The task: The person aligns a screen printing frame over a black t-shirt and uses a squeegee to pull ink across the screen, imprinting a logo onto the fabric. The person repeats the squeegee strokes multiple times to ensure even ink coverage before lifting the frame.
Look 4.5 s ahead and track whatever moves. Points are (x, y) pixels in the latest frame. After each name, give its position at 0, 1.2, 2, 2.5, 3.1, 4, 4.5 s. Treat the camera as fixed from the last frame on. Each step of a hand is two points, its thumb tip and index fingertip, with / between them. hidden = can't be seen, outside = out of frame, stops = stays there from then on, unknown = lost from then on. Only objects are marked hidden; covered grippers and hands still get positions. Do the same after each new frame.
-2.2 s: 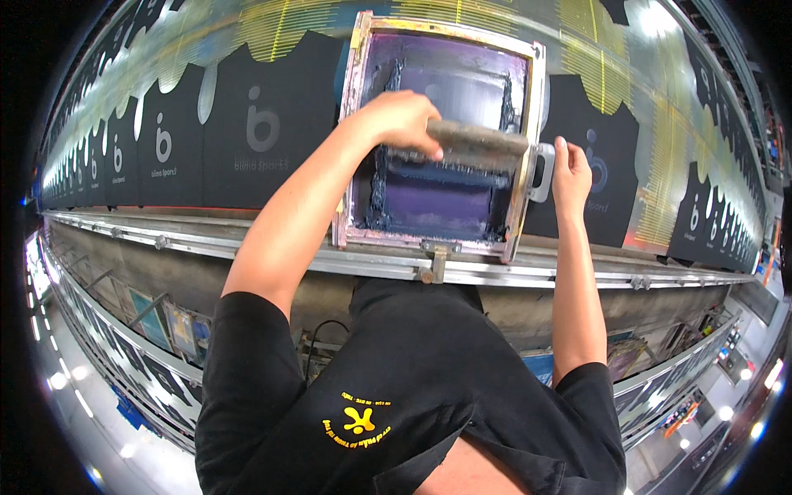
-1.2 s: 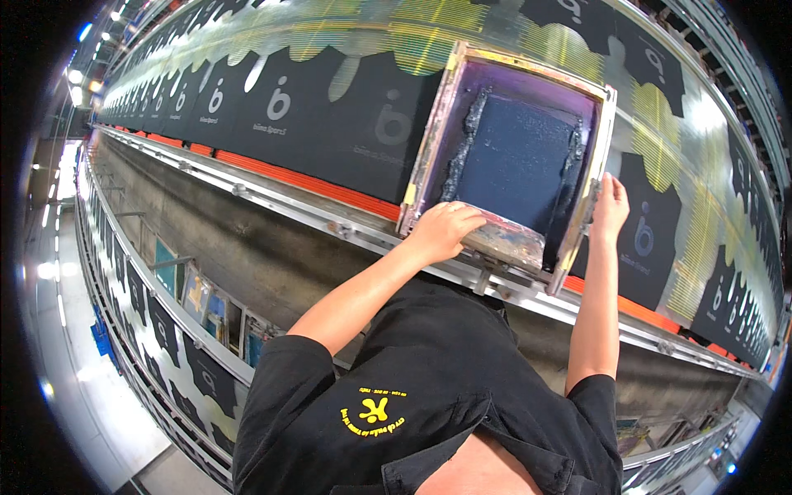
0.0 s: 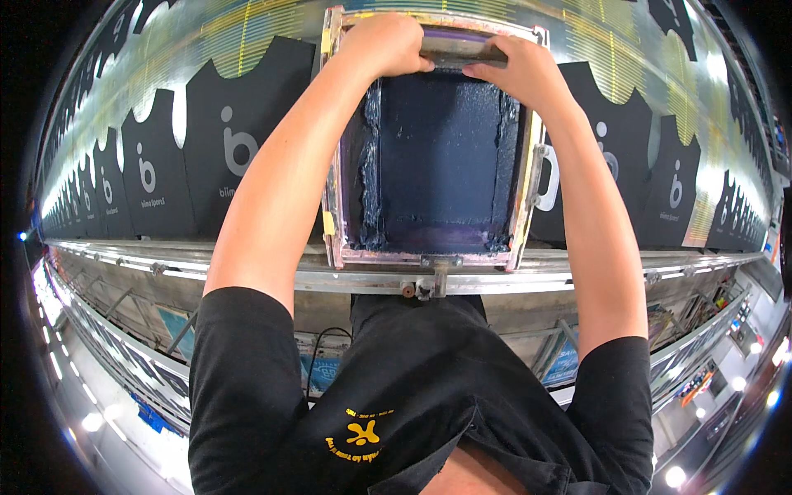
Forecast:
screen printing frame with purple mesh: (433, 142) (433, 142) (433, 142) (433, 142) (438, 138) (289, 141) (267, 143)
wooden squeegee: (452, 51) (445, 61) (449, 78) (435, 201) (457, 63) (296, 233) (244, 151)
left hand: (425, 64)/(405, 50) (431, 77)/(406, 58) (436, 96)/(409, 77) (418, 232)/(402, 206) (431, 76)/(417, 56) (267, 249)/(272, 220) (213, 168)/(221, 147)
right hand: (471, 61)/(493, 45) (467, 74)/(496, 66) (466, 90)/(494, 79) (449, 216)/(477, 202) (552, 143)/(547, 148) (406, 119)/(414, 112) (344, 132)/(359, 123)

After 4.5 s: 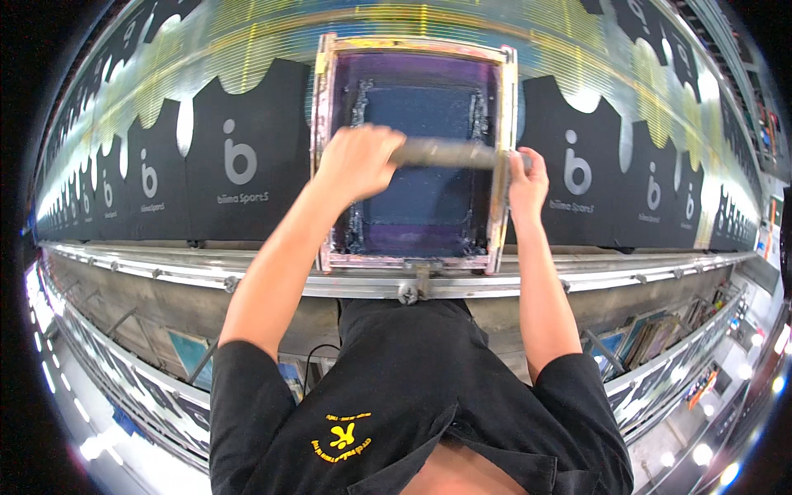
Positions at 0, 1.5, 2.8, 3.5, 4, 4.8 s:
screen printing frame with purple mesh: (415, 152) (410, 159) (410, 159) (419, 151) (420, 153) (238, 168)
wooden squeegee: (436, 153) (419, 121) (415, 224) (439, 101) (423, 197) (243, 250)
left hand: (388, 164)/(397, 144) (412, 145)/(382, 120) (406, 233)/(380, 218) (418, 114)/(404, 90) (401, 216)/(404, 188) (221, 260)/(224, 247)
right hand: (511, 155)/(517, 149) (443, 137)/(464, 119) (435, 233)/(453, 220) (530, 149)/(537, 147) (532, 132)/(530, 135) (341, 139)/(351, 136)

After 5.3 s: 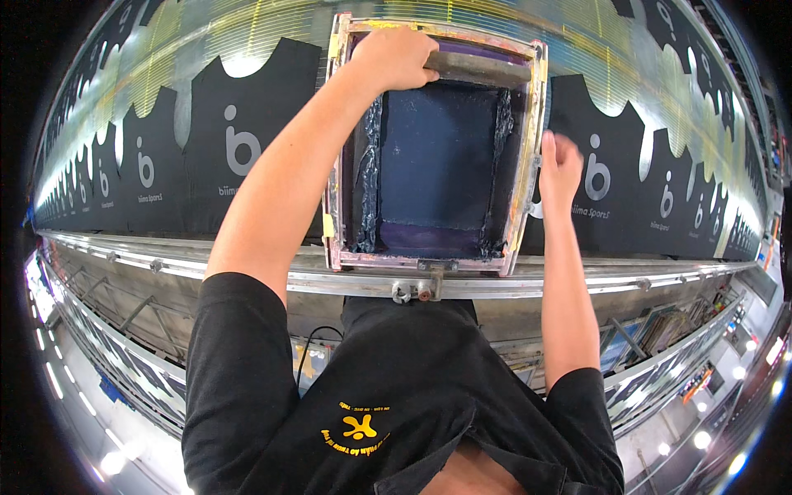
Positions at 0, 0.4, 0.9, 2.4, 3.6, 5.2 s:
screen printing frame with purple mesh: (436, 146) (437, 159) (437, 159) (437, 159) (439, 146) (242, 154)
wooden squeegee: (464, 68) (451, 105) (432, 268) (445, 174) (454, 98) (247, 81)
left hand: (435, 77)/(424, 58) (435, 115)/(414, 102) (403, 283)/(404, 265) (426, 184)/(405, 170) (425, 111)/(420, 95) (229, 92)/(224, 81)
right hand: (542, 139)/(551, 141) (469, 119)/(490, 109) (459, 292)/(460, 274) (464, 188)/(482, 173) (550, 144)/(549, 146) (288, 89)/(315, 71)

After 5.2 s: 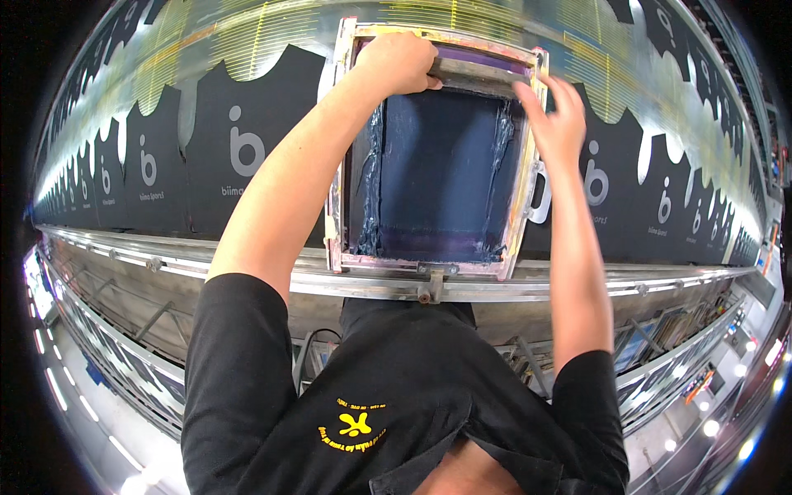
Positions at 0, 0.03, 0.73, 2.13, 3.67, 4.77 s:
screen printing frame with purple mesh: (437, 151) (437, 151) (437, 151) (437, 151) (440, 150) (277, 147)
wooden squeegee: (464, 75) (463, 73) (431, 261) (455, 96) (432, 242) (242, 118)
left hand: (437, 78)/(421, 61) (437, 79)/(420, 62) (397, 273)/(408, 256) (440, 116)/(414, 97) (398, 254)/(412, 234) (220, 134)/(220, 124)
right hand: (526, 107)/(544, 98) (506, 95)/(526, 80) (458, 283)/(460, 266) (472, 117)/(496, 104) (558, 136)/(554, 137) (354, 139)/(366, 134)

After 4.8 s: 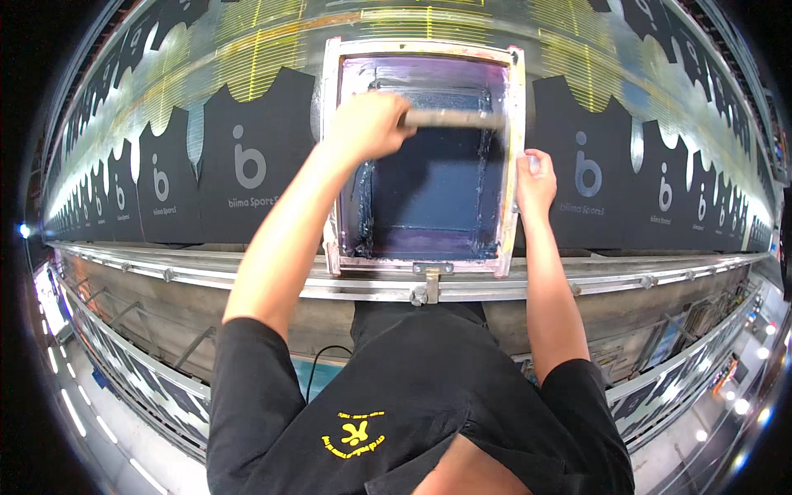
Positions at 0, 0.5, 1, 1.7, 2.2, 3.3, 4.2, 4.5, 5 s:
screen printing frame with purple mesh: (422, 157) (423, 153) (423, 153) (423, 153) (423, 153) (423, 153) (433, 152) (414, 156) (269, 155)
wooden squeegee: (439, 119) (432, 72) (422, 246) (435, 80) (432, 150) (435, 218) (430, 171) (411, 248) (259, 241)
left hand: (408, 131)/(404, 120) (414, 86)/(393, 74) (385, 256)/(395, 237) (417, 96)/(397, 80) (418, 169)/(389, 151) (422, 239)/(407, 210) (400, 181)/(406, 159) (380, 258)/(393, 238) (241, 258)/(246, 235)
right hand: (521, 156)/(527, 153) (446, 88)/(471, 74) (448, 268)/(450, 249) (453, 95)/(473, 83) (449, 167)/(472, 145) (449, 221)/(469, 207) (541, 129)/(535, 138) (540, 119)/(536, 117) (356, 135)/(364, 131)

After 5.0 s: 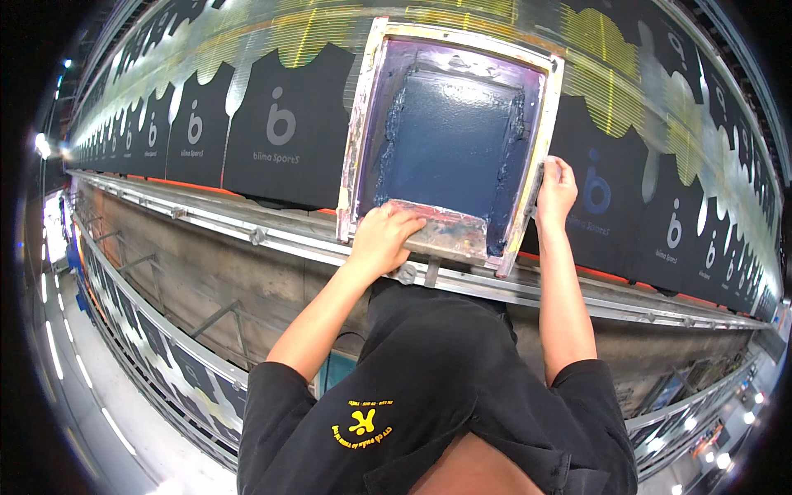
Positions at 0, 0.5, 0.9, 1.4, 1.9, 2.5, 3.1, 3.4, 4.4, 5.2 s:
screen printing frame with purple mesh: (452, 145) (442, 148) (439, 146) (439, 146) (439, 146) (439, 146) (439, 146) (439, 146) (445, 149) (367, 127)
wooden squeegee: (436, 231) (467, 84) (466, 70) (430, 220) (451, 154) (429, 206) (452, 133) (423, 196) (464, 75) (352, 205)
left hand: (403, 245)/(421, 221) (439, 89)/(436, 79) (445, 78)/(434, 64) (396, 222)/(404, 209) (431, 170)/(414, 147) (404, 210)/(400, 196) (434, 143)/(417, 125) (409, 210)/(387, 189) (442, 84)/(435, 66) (325, 217)/(338, 188)
right hand: (550, 160)/(550, 158) (535, 159)/(538, 162) (476, 85)/(496, 77) (457, 239)/(461, 221) (473, 172)/(492, 160) (454, 224)/(465, 208) (468, 147)/(491, 138) (439, 213)/(462, 201) (539, 161)/(539, 167) (479, 119)/(485, 118)

